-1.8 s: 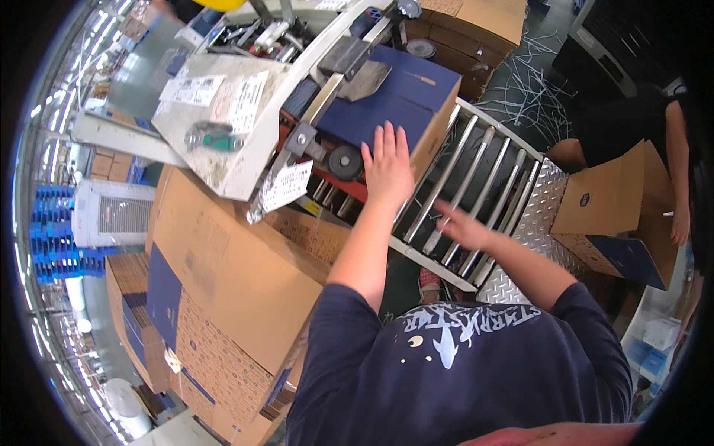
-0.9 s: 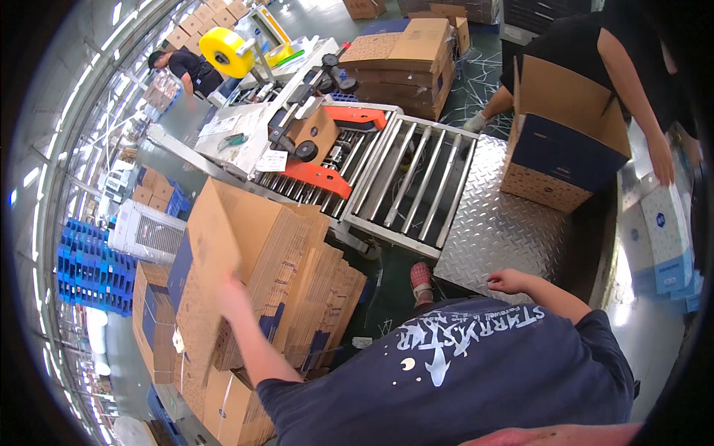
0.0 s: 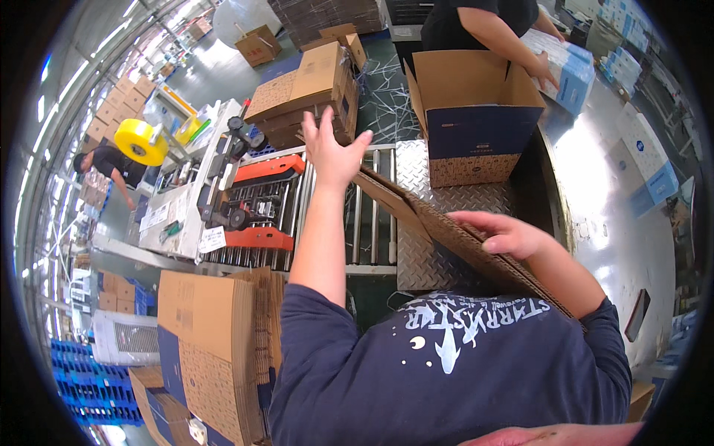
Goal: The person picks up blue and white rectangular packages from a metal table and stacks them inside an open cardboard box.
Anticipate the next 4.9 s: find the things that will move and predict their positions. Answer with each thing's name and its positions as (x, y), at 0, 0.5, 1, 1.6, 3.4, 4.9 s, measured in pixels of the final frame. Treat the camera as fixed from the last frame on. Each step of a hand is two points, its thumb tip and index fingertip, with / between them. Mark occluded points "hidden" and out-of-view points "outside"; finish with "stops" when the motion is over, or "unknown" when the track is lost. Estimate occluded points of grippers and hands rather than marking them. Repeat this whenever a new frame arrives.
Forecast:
navy and brown cardboard box: (446, 232) (451, 201) (451, 191) (490, 207) (437, 226) (546, 191)
blue and white tissue package: (645, 162) (645, 162) (645, 162) (645, 162) (644, 150) (621, 172)
blue and white tissue package: hidden hidden hidden hidden (682, 164) (667, 180)
left hand: (367, 137)/(330, 107) (421, 212)/(428, 172) (412, 212)/(415, 165) (384, 233)/(390, 240) (409, 244)/(396, 219) (632, 72)/(609, 82)
right hand: (484, 249)/(451, 218) (527, 130)/(526, 130) (515, 151)/(497, 127) (562, 184)/(563, 177) (618, 158)/(624, 146) (638, 167)/(646, 161)

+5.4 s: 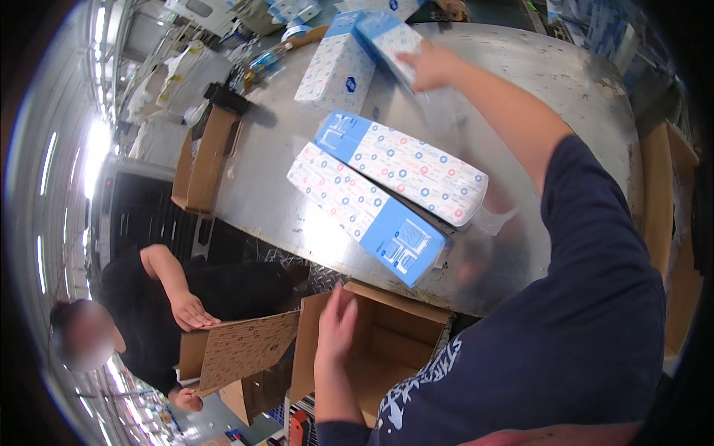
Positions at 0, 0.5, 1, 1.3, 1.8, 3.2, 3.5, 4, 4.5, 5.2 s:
blue and white tissue package: (366, 212) (394, 251) (320, 316) (183, 408) (365, 371) (347, 360) hidden hidden hidden hidden
blue and white tissue package: (402, 167) (450, 231) (390, 223) (319, 247) (396, 365) (396, 365) hidden hidden hidden hidden
blue and white tissue package: (396, 47) (488, 183) (455, 163) (475, 142) (424, 359) (424, 359) hidden hidden hidden hidden
blue and white tissue package: hidden (385, 65) (385, 65) (385, 65) (385, 65) (381, 108) (378, 109) (370, 103) (371, 134) (371, 134)
blue and white tissue package: (338, 67) (338, 67) (338, 67) (338, 67) (338, 67) (338, 67) (338, 67) (338, 67) (338, 67) (285, 137)
blue and white tissue package: hidden hidden hidden hidden hidden hidden (392, 52) (392, 52) (400, 73) (409, 130)
left hand: (352, 304)/(339, 286) (400, 275)/(397, 254) (397, 345)/(386, 317) (289, 414)/(282, 399) (367, 369)/(352, 354) (316, 232)/(307, 221) (290, 195)/(275, 187) (319, 213)/(322, 210) (349, 196)/(354, 190) (286, 196)/(257, 177)
right hand: (421, 90)/(401, 58) (499, 179)/(484, 162) (498, 281)/(472, 245) (436, 400)/(411, 380) (519, 290)/(516, 262) (424, 131)/(406, 106) (437, 101)/(394, 66) (400, 116)/(373, 78) (405, 113)/(402, 83) (429, 112)/(432, 95)

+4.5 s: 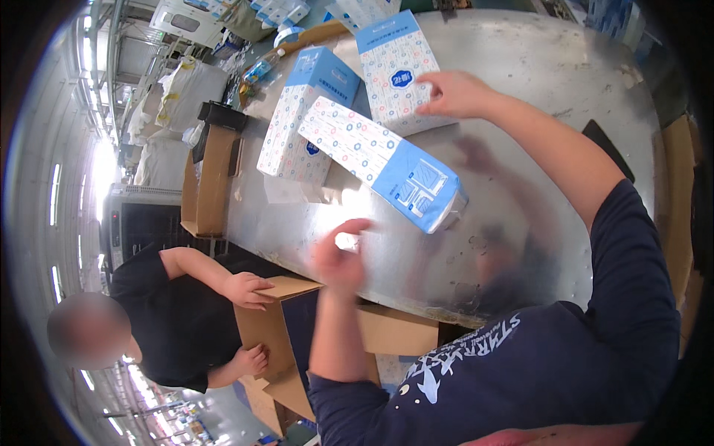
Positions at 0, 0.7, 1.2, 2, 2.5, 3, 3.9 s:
navy and brown cardboard box: (393, 346) (393, 346) (393, 346) (393, 346) (393, 346) (396, 442) outside
blue and white tissue package: (382, 162) (382, 162) (373, 218) (333, 360) (389, 393) (404, 423) (385, 425)
blue and white tissue package: (299, 117) (288, 160) (321, 249) (248, 382) (367, 407) (379, 415) hidden
blue and white tissue package: (402, 72) (418, 130) (411, 164) (426, 118) (459, 325) (459, 325) hidden
left hand: (366, 229)/(371, 223) (298, 223)/(264, 205) (326, 259)/(341, 245) (334, 410)/(289, 378) (406, 413)/(380, 403) outside (424, 439)/(394, 438)
right hand: (416, 122)/(407, 86) (441, 116)/(442, 96) (426, 159)/(400, 128) (394, 262)/(367, 242) (413, 389)/(394, 367) (405, 406)/(401, 389) (356, 429)/(344, 427)

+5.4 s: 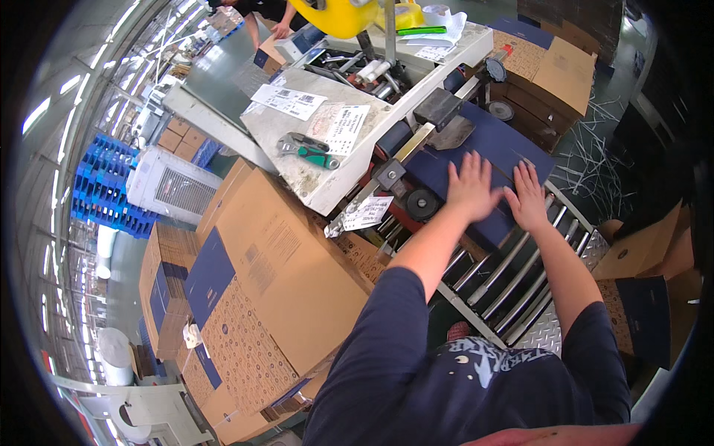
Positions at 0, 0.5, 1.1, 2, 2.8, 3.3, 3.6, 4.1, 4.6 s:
navy and brown cardboard box: (480, 167) (444, 192) (444, 192) hidden hidden hidden hidden hidden hidden
navy and brown cardboard box: (268, 279) (268, 279) (234, 311) outside (589, 410) (615, 397) (608, 374) (602, 385) (604, 390)
left hand: (498, 193)/(483, 161) (415, 290)/(399, 252) (306, 361)/(291, 346) unknown
right hand: (509, 194)/(521, 170) (513, 376)/(514, 370) (521, 405)/(524, 394) unknown

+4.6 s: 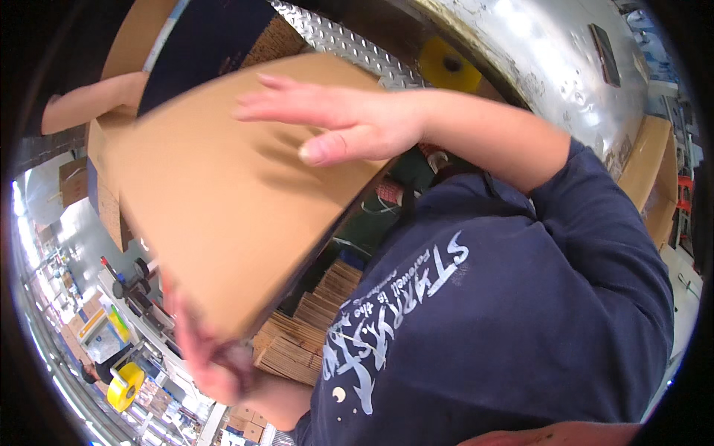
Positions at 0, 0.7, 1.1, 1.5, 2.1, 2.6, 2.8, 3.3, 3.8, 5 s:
navy and brown cardboard box: (240, 190) (334, 170) (299, 189) (327, 136) (305, 132) (263, 158) stops
left hand: (211, 357)/(188, 297) (284, 244)/(246, 225) (277, 265)/(245, 258) (308, 226)/(284, 214) (308, 227)/(290, 222) (345, 112)/(320, 90) (435, 19)/outside outside outside outside
right hand: (301, 160)/(248, 107) (442, 92)/(436, 42) (362, 133)/(343, 84) (388, 59)/(356, 27) outside outside outside unknown

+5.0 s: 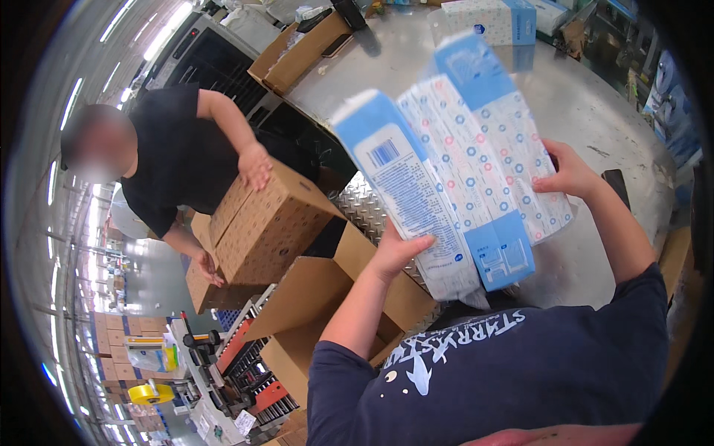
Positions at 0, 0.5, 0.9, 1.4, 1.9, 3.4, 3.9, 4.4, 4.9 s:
blue and white tissue package: (407, 195) (296, 212) (287, 352) (337, 320) (368, 322) (383, 262) stops
blue and white tissue package: (469, 184) (426, 177) (310, 383) (310, 383) hidden (411, 268) (401, 278) stops
blue and white tissue package: (508, 139) (548, 51) (410, 335) (410, 335) (410, 335) (437, 283) (440, 272) stops
blue and white tissue package: hidden hidden (497, 114) (497, 114) (497, 114) (510, 136) (463, 161) stops
left hand: (431, 239)/(422, 206) (375, 305)/(366, 269) (277, 364)/(282, 331) (349, 338)/(306, 315) (402, 291)/(383, 267) (427, 298)/(424, 268) (432, 301)/(434, 267) (431, 301)/(433, 268) unknown
right hand: (535, 189)/(520, 147) (515, 244)/(511, 208) (389, 430)/(373, 406) (398, 400)/(394, 391) (449, 322)/(442, 318) (526, 159)/(512, 127) (488, 92)/(489, 85) (481, 60)/(481, 54) (500, 80)/(498, 77)

